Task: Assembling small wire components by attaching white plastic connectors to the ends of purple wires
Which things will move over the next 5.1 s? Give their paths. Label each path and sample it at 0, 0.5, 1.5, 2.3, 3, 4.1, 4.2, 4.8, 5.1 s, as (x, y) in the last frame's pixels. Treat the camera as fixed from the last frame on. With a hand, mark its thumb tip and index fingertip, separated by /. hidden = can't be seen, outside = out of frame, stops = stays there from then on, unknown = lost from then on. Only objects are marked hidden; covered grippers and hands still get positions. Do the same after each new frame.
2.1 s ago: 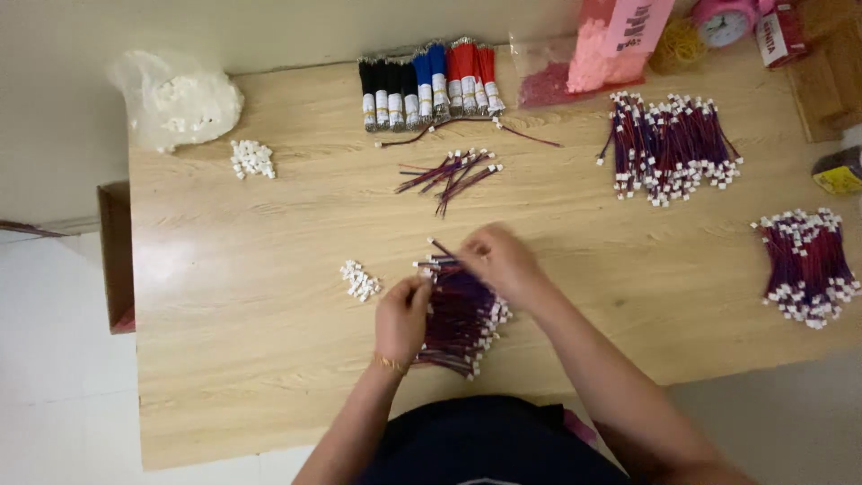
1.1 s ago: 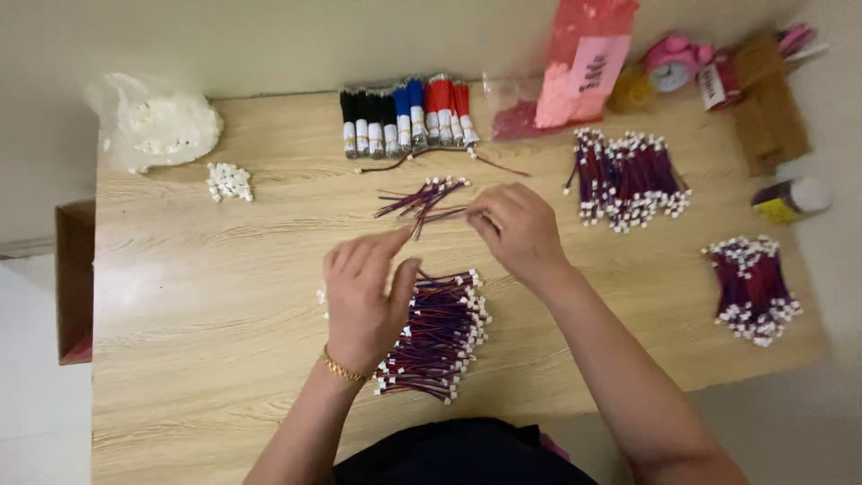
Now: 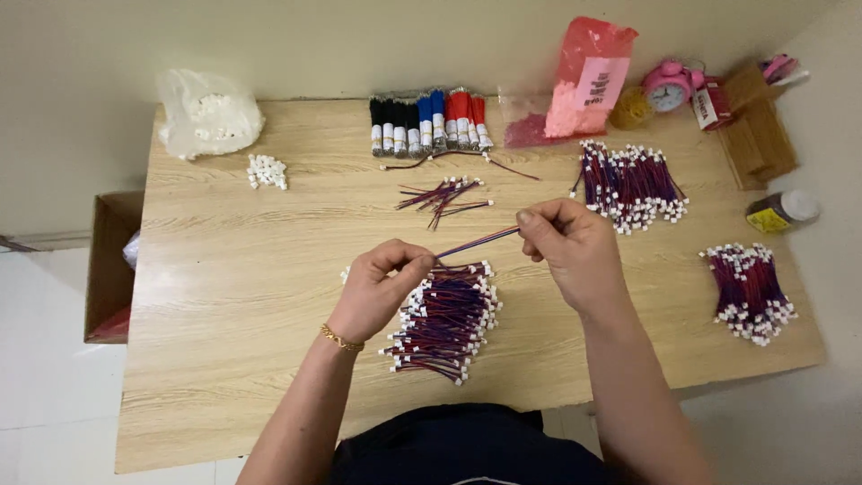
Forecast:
purple wire lead with white connector: (478, 241) (442, 259) (438, 258) (439, 260) (414, 319) (427, 263) (427, 266) (432, 272) (433, 270)
left hand: (430, 259)/(434, 261) (430, 263)/(433, 263) (428, 256)/(430, 256) (430, 255)/(432, 255) (404, 325)/(406, 325) (401, 262)/(401, 250) (404, 265)/(407, 254) (413, 273)/(417, 264) (414, 273)/(421, 264)
right hand: (520, 217)/(525, 222) (452, 251)/(451, 244) (449, 262)/(453, 266) (447, 258)/(451, 262) (422, 319)/(421, 318) (436, 271)/(438, 277) (438, 272)/(440, 278) stops

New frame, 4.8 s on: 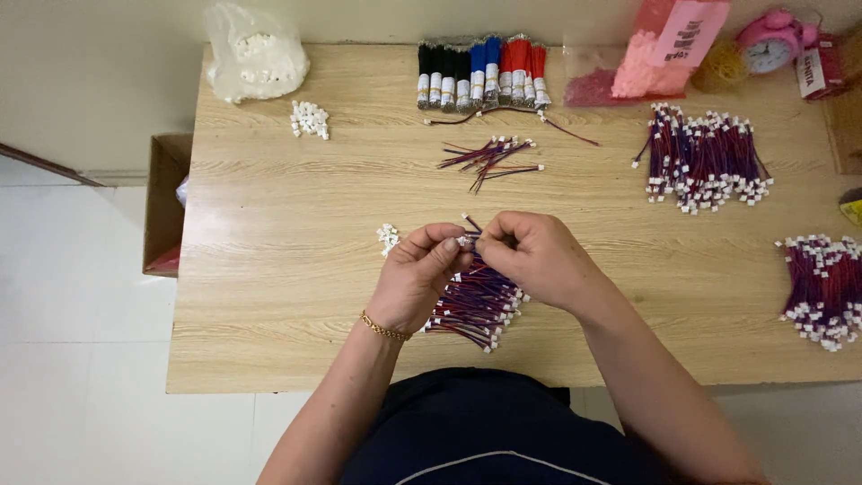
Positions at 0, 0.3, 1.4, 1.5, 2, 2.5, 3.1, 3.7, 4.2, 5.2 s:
purple wire lead with white connector: (475, 242) (476, 240) (471, 234) (471, 234) (479, 232) (480, 237) (495, 231) hidden hidden hidden
purple wire lead with white connector: (510, 171) (510, 171) (510, 171) (510, 171) (510, 171) (510, 171) (511, 171) (537, 192) (516, 217) (482, 225)
left hand: (454, 241)/(460, 232) (456, 241)/(463, 233) (453, 229)/(459, 222) (451, 226)/(456, 220) (457, 228)/(463, 221) (464, 231)/(468, 225) (440, 258)/(441, 245) (532, 213)/(533, 175) (462, 226)/(466, 231) (470, 222)/(472, 224)
right hand: (481, 245)/(486, 254) (481, 245)/(486, 253) (475, 236)/(474, 240) (478, 234)/(473, 234) (480, 234)/(492, 235) (477, 231)/(488, 240) (531, 176)/(537, 165) (553, 201)/(554, 194) (576, 210)/(577, 201) (493, 229)/(497, 229)

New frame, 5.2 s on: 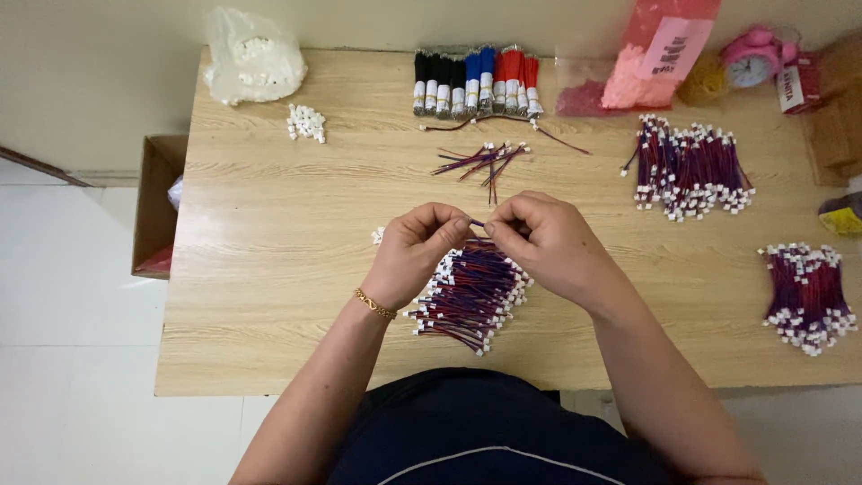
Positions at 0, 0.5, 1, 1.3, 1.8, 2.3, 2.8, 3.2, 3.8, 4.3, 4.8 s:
purple wire lead with white connector: (480, 224) (457, 274) (469, 255) (474, 251) (480, 220) (485, 232) (490, 232) (484, 225) (484, 219) (488, 221) (474, 250)
left hand: (467, 222)/(469, 224) (447, 272)/(447, 272) (405, 267)/(402, 257) (410, 257)/(406, 255) (459, 220)/(458, 208) (462, 236)/(464, 222) (464, 235)/(469, 224) (471, 231)/(474, 223) (458, 223)/(466, 213) (464, 227)/(469, 217) (462, 263)/(462, 259)
right hand: (490, 228)/(493, 229) (461, 277)/(461, 274) (469, 258)/(468, 261) (475, 253)/(476, 256) (487, 226)/(489, 229) (491, 234)/(496, 241) (491, 235)/(498, 241) (482, 229)/(490, 233) (481, 227)/(490, 232) (491, 226)/(500, 233) (480, 246)/(482, 249)

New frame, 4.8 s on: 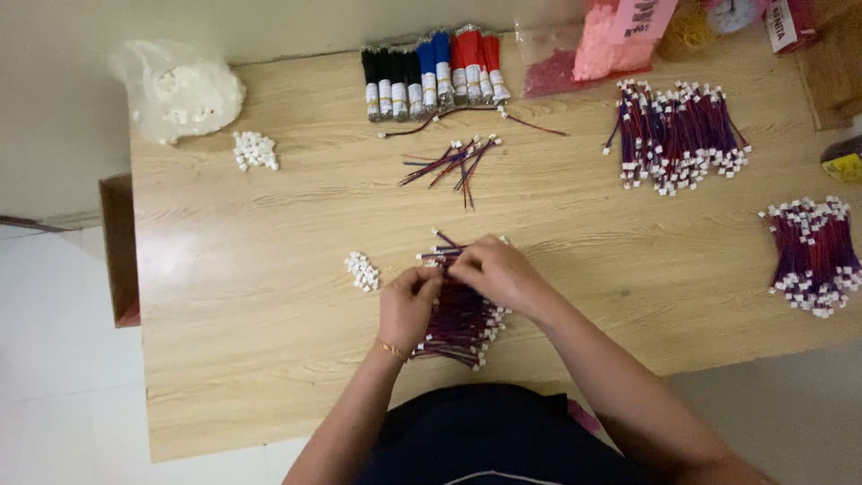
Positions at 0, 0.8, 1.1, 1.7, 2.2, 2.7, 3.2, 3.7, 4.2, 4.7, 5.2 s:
purple wire lead with white connector: (447, 271) (467, 236) hidden hidden hidden hidden hidden hidden hidden hidden hidden
purple wire lead with white connector: hidden (483, 157) (483, 208) (480, 253) (482, 260) (484, 242) (445, 262) (448, 257) (441, 284) (453, 299) (458, 287)
left hand: (440, 279)/(440, 274) (419, 255)/(419, 239) (467, 223)/(468, 190) (425, 262)/(435, 257) (477, 265)/(485, 260) (422, 261)/(426, 261) (433, 263)/(439, 255) (435, 257)/(438, 254) (435, 289)/(433, 290) (365, 289)/(359, 280) (373, 270)/(372, 268)
right hand: (453, 265)/(457, 264) (504, 159)/(506, 157) (522, 204)/(514, 195) (533, 240)/(528, 227) (491, 263)/(484, 253) (544, 225)/(542, 208) (454, 272)/(454, 267) (461, 266)/(462, 271) (452, 279)/(445, 280) (454, 298)/(455, 303) (461, 293)/(461, 296)

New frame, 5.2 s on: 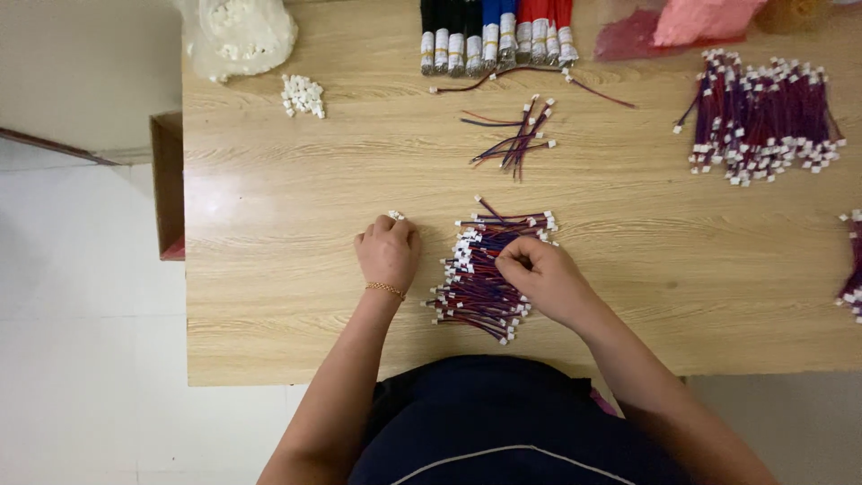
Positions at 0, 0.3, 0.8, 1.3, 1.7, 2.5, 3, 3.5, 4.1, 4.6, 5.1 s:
purple wire lead with white connector: (501, 261) (500, 252) (496, 260) (494, 259) (493, 258) (494, 265) (495, 263) (494, 260) (494, 260) (489, 260) (487, 249)
left hand: (412, 235)/(411, 234) (422, 225)/(424, 217) (468, 246)/(476, 237) (466, 248)/(476, 241) (469, 254)/(475, 240) (474, 263)/(479, 247) (475, 262)/(481, 246) (472, 260)/(480, 246) (476, 256)/(482, 242) (482, 258)/(487, 249) (466, 243)/(473, 231)

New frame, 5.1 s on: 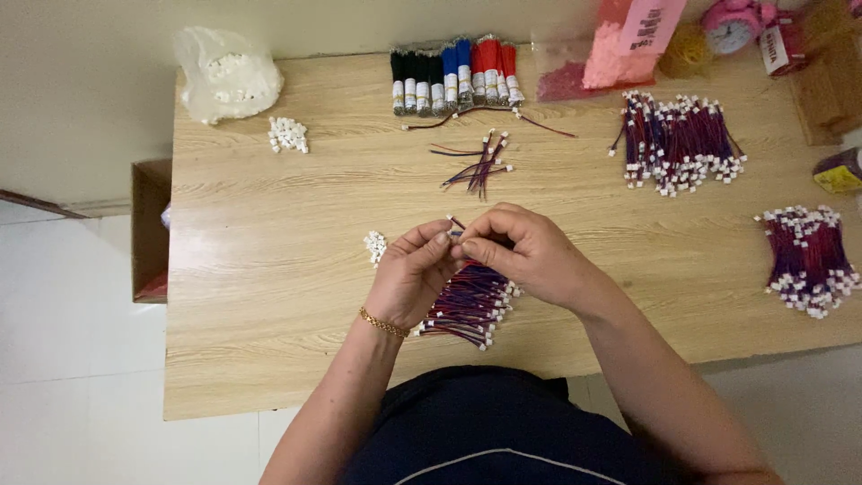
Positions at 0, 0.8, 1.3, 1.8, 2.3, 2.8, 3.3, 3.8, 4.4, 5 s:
purple wire lead with white connector: (480, 174) (480, 174) (480, 174) (478, 173) (497, 178) (491, 240) (499, 245) (525, 231) (503, 238) (494, 246)
left hand: (444, 238)/(449, 228) (450, 240)/(456, 230) (457, 251)/(459, 244) (439, 260)/(437, 249) (440, 231)/(439, 211) (491, 239)/(497, 229) (484, 251)/(489, 252) (487, 239)/(491, 241) (466, 239)/(475, 228) (475, 244)/(482, 246)
right hand: (463, 245)/(464, 245) (474, 238)/(486, 241) (467, 251)/(475, 251) (509, 177)/(512, 166) (524, 186)/(527, 178) (501, 237)/(491, 220) (523, 252)/(526, 218) (539, 230)/(544, 211) (517, 240)/(518, 243) (507, 246)/(507, 253)

